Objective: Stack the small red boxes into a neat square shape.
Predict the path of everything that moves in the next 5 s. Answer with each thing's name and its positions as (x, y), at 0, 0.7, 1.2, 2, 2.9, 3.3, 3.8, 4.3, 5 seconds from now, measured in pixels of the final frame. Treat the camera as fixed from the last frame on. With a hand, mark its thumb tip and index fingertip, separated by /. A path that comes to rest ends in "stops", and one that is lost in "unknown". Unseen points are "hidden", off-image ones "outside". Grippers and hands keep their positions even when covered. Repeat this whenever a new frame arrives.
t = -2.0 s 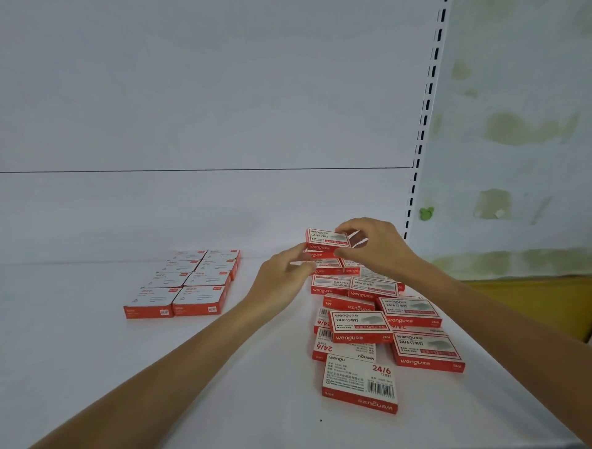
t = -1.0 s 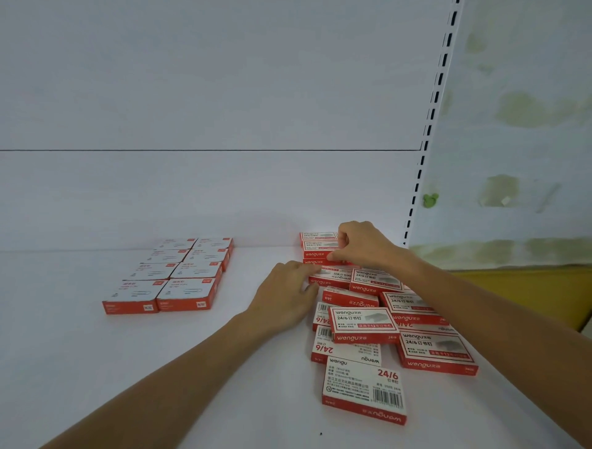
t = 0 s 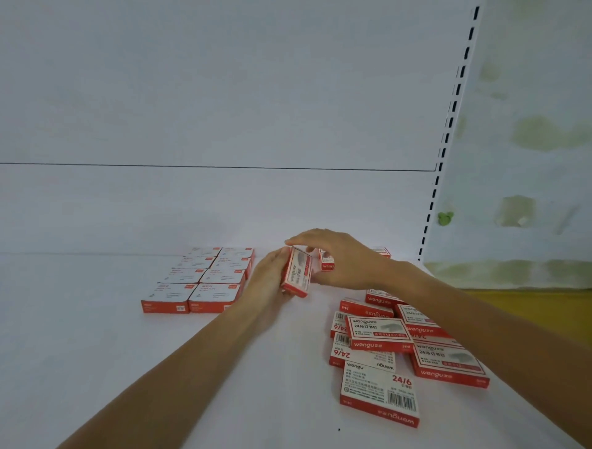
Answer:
small red and white staple box: (298, 271) (342, 247) (366, 238) (373, 261) stops
small red and white staple box: (385, 298) (385, 298) (385, 298) (385, 298) (403, 292) (407, 284) (362, 263) (346, 263) (352, 274)
left hand: (289, 248)/(302, 253) (326, 260)/(327, 236) (359, 260)/(360, 235) (361, 288)/(363, 284) (373, 292)/(380, 284) (366, 287)/(376, 290) (348, 259)/(350, 262) (341, 270)/(324, 245) (345, 281)/(334, 272)
right hand: (302, 276)/(283, 241) (340, 257)/(345, 228) (364, 247)/(367, 220) (379, 262)/(378, 256) (392, 281)/(390, 282) (395, 277)/(398, 274) (353, 265)/(353, 244) (345, 277)/(343, 250) (352, 282)/(355, 263)

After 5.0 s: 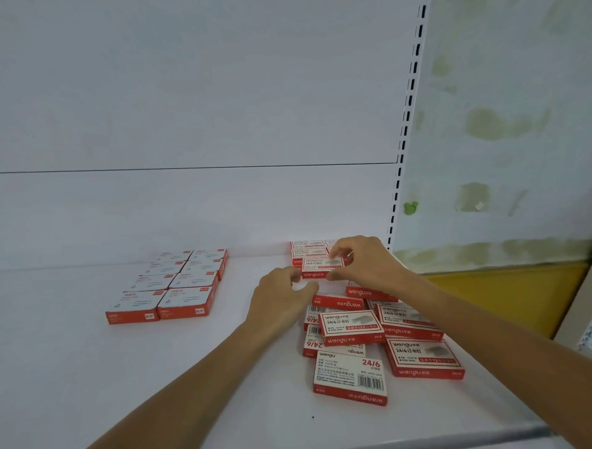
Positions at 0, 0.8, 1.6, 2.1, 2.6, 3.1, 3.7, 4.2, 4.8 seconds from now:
small red and white staple box: (322, 267) (312, 275) stops
small red and white staple box: (370, 293) (370, 293) (370, 293) (370, 293) (372, 296) (374, 295) (349, 261) (345, 251) (366, 251)
left hand: (316, 274)/(306, 266) (315, 279)/(313, 273) (323, 278)/(316, 288) (326, 276)/(323, 274) (356, 300)/(353, 274) (356, 301)/(362, 283) (339, 275)/(330, 246) (340, 269)/(333, 241) (346, 281)/(340, 245)
right hand: (324, 275)/(326, 256) (320, 278)/(320, 269) (316, 274)/(325, 270) (315, 272)/(325, 272) (354, 281)/(352, 273) (371, 283)/(366, 279) (349, 248)/(347, 248) (342, 257)/(342, 241) (359, 255)/(357, 241)

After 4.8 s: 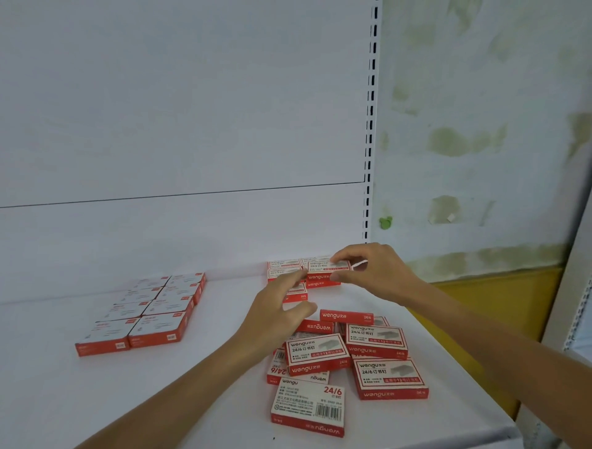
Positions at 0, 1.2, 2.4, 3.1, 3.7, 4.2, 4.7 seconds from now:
small red and white staple box: (328, 268) (323, 289) (322, 295) stops
small red and white staple box: (347, 316) (347, 316) (290, 260) (281, 283) (285, 287) stops
small red and white staple box: (316, 327) (316, 327) (316, 327) (316, 327) (316, 327) (302, 302) (292, 273)
left hand: (314, 298)/(309, 263) (322, 313)/(319, 303) (288, 287)/(275, 256) (281, 317)/(268, 291) (286, 304)/(281, 292) (296, 310)/(288, 287) (292, 286)/(286, 263)
right hand: (328, 272)/(327, 259) (323, 283)/(337, 283) (298, 265)/(301, 240) (287, 287)/(293, 277) (297, 301)/(309, 303) (300, 318)/(291, 286) (301, 273)/(296, 276)

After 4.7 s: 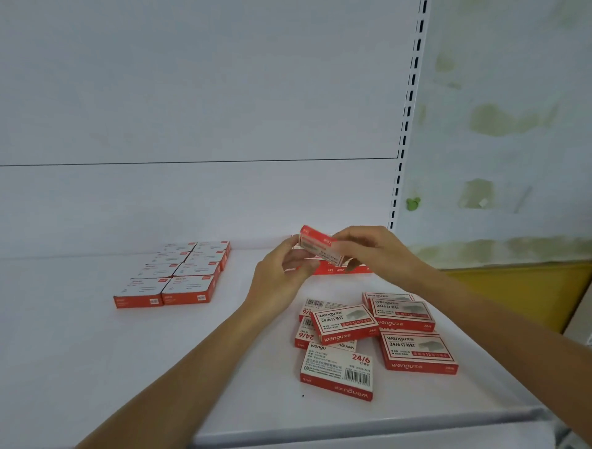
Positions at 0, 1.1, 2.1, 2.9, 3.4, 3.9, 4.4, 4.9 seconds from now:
small red and white staple box: (321, 244) (311, 266) (351, 257) stops
small red and white staple box: (344, 322) (344, 322) (344, 322) (309, 270) (313, 238) (314, 248) (320, 280) (316, 278)
left hand: (319, 257)/(314, 235) (307, 248)/(298, 242) (324, 293)/(327, 297) (311, 280)/(306, 247) (303, 274)/(294, 237) (307, 285)/(298, 249) (314, 295)/(306, 292) (306, 287)/(306, 283)
right hand: (330, 245)/(324, 248) (325, 277)/(312, 246) (355, 264)/(356, 251) (320, 270)/(310, 248) (321, 249)/(320, 220) (319, 259)/(318, 231) (330, 282)/(332, 272) (325, 278)/(333, 275)

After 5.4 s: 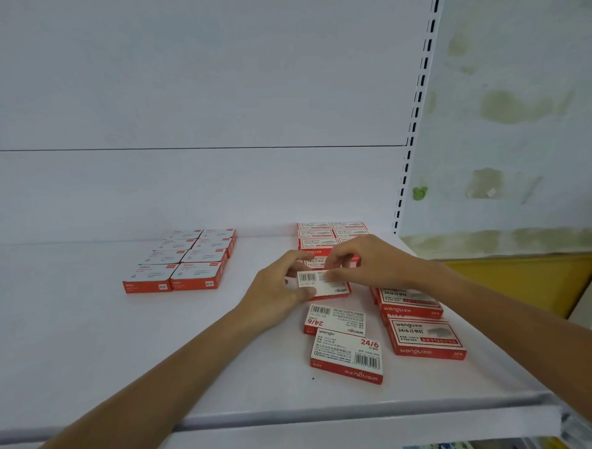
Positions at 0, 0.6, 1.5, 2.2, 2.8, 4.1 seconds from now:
small red and white staple box: (323, 283) (317, 259) (294, 248) (350, 240) (366, 263) hidden
small red and white staple box: (335, 321) (335, 321) (335, 321) (335, 321) (339, 320) (316, 244)
left hand: (316, 286)/(315, 254) (310, 261)/(296, 246) (277, 245)/(293, 236) (327, 278)/(331, 264) (349, 314)/(345, 303) (317, 248)/(308, 230)
right hand: (322, 274)/(320, 272) (321, 264)/(319, 248) (309, 254)/(296, 210) (354, 247)/(354, 219) (362, 263)/(372, 258) (318, 265)/(319, 231)

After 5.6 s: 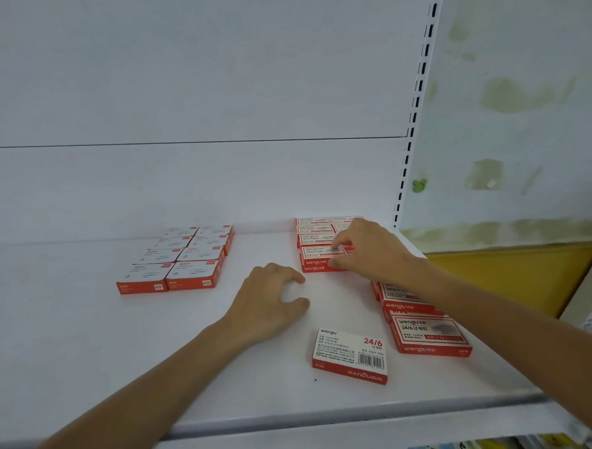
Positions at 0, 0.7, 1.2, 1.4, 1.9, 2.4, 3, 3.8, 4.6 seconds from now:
small red and white staple box: (399, 281) (399, 281) (383, 264) (372, 243) (369, 228) (366, 250) stops
small red and white staple box: (410, 298) (410, 298) (410, 298) (410, 298) (410, 298) (410, 298) (411, 294) (355, 241) (332, 284)
left hand: (307, 293)/(308, 271) (365, 279)/(370, 267) (366, 271)/(379, 249) (360, 261)/(385, 242) (354, 272)/(348, 230) (374, 287)/(377, 273) (406, 303)/(388, 270) (339, 287)/(332, 232) (324, 304)/(320, 274)
right hand: (325, 257)/(328, 243) (378, 246)/(386, 244) (386, 275)/(386, 258) (377, 258)/(378, 232) (376, 235)/(372, 210) (372, 254)/(377, 244) (386, 250)/(408, 274) (349, 259)/(353, 220) (336, 285)/(336, 274)

